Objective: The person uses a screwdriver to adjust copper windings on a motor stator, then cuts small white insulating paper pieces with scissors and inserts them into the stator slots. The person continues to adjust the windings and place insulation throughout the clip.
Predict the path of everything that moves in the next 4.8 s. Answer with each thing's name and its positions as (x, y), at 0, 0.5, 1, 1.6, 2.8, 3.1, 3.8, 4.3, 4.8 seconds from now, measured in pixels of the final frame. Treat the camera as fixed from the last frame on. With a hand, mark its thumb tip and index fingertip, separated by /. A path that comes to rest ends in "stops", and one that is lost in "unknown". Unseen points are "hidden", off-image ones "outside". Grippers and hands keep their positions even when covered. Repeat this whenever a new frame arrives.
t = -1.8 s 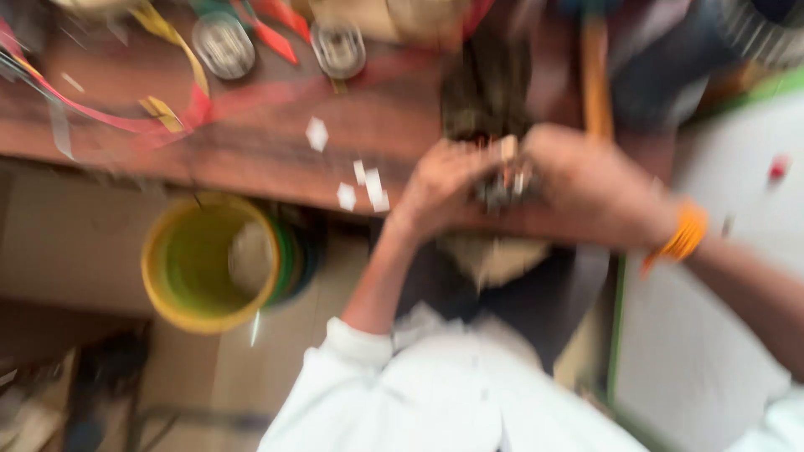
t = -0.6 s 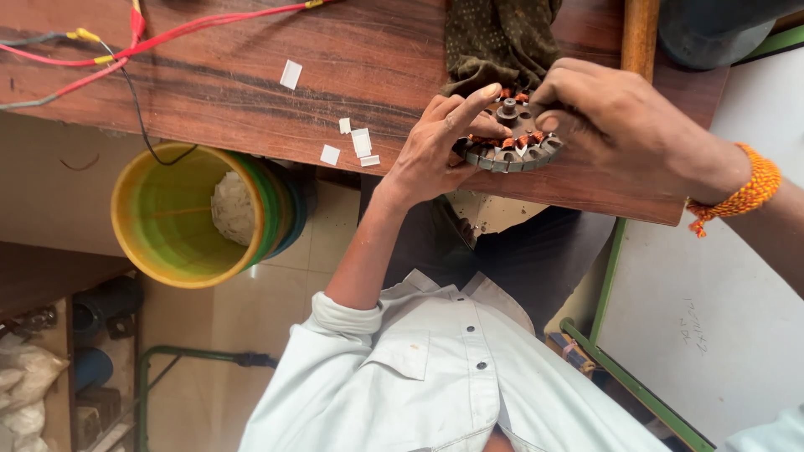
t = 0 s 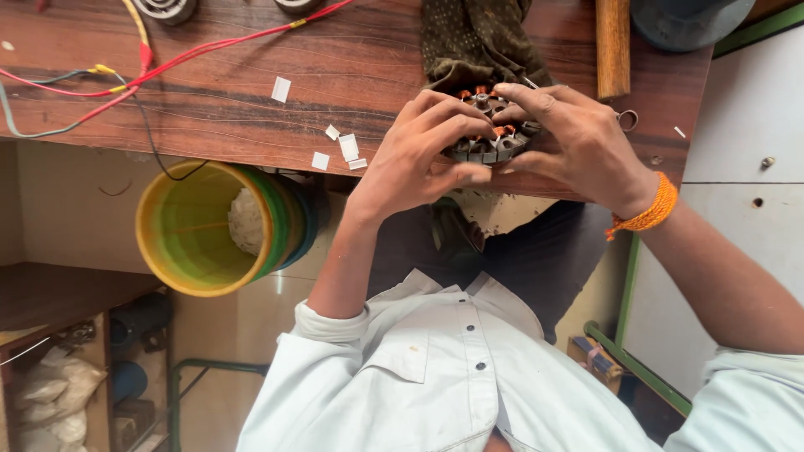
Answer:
motor stator with copper windings: (485, 128) (476, 125) (479, 116) (480, 121) (508, 108) (505, 103) (524, 110) stops
small white insulating paper piece: hidden hidden hidden (506, 137) (553, 134) (516, 126) (558, 120) (548, 119) (558, 117)
left hand: (486, 180)/(487, 130) (466, 135)/(478, 119) (475, 123)/(482, 106) (495, 127)/(498, 136) (494, 116)/(489, 36) (500, 117)/(503, 41) (515, 117)/(525, 89) (523, 115)/(533, 89) (545, 138)/(551, 67)
right hand: (509, 166)/(501, 89) (491, 151)/(498, 89) (493, 141)/(496, 89) (507, 144)/(516, 112) (560, 129)/(569, 130) (518, 121)/(529, 126) (567, 108)/(576, 114) (556, 112)/(560, 116) (564, 109)/(572, 106)

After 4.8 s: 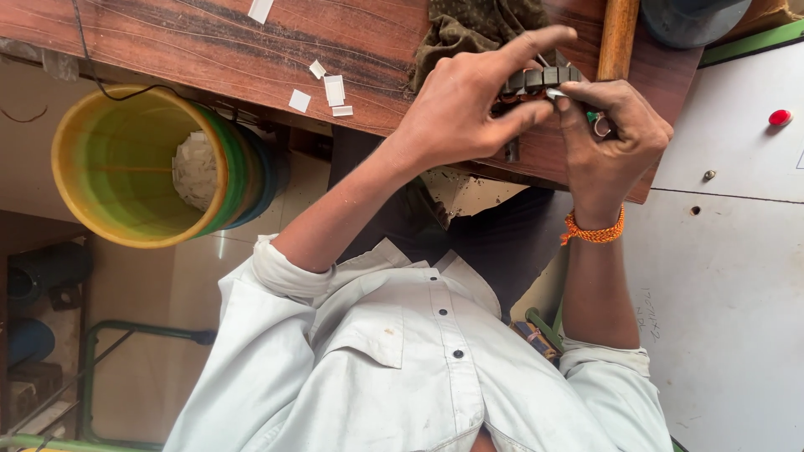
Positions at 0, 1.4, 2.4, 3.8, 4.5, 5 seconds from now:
motor stator with copper windings: (528, 85) (541, 94) (562, 91) (548, 79) (531, 109) (501, 126)
small white insulating paper piece: (554, 94) (549, 107) hidden hidden (542, 118) hidden
left hand: (541, 113)/(561, 36) (533, 116)/(539, 77) (536, 110)/(541, 92) (539, 93)/(530, 80) (529, 128)/(541, 88) (504, 152)/(515, 91)
right hand: (561, 86)/(570, 85) (558, 95)/(568, 98) (582, 104)/(588, 100) (573, 82)/(574, 82) (541, 117)/(590, 97) (515, 142)/(522, 87)

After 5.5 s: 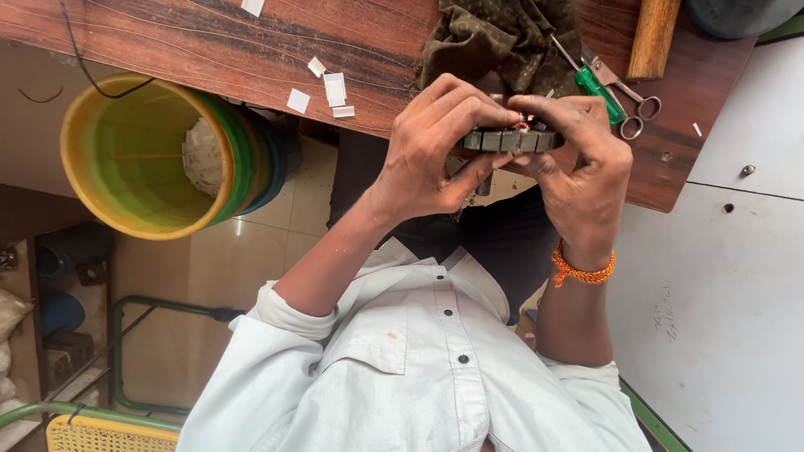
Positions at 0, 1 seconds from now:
motor stator with copper windings: (506, 137) (514, 158)
left hand: (507, 153)/(509, 119) (513, 174)/(504, 141)
right hand: (507, 160)/(523, 102) (513, 174)/(532, 143)

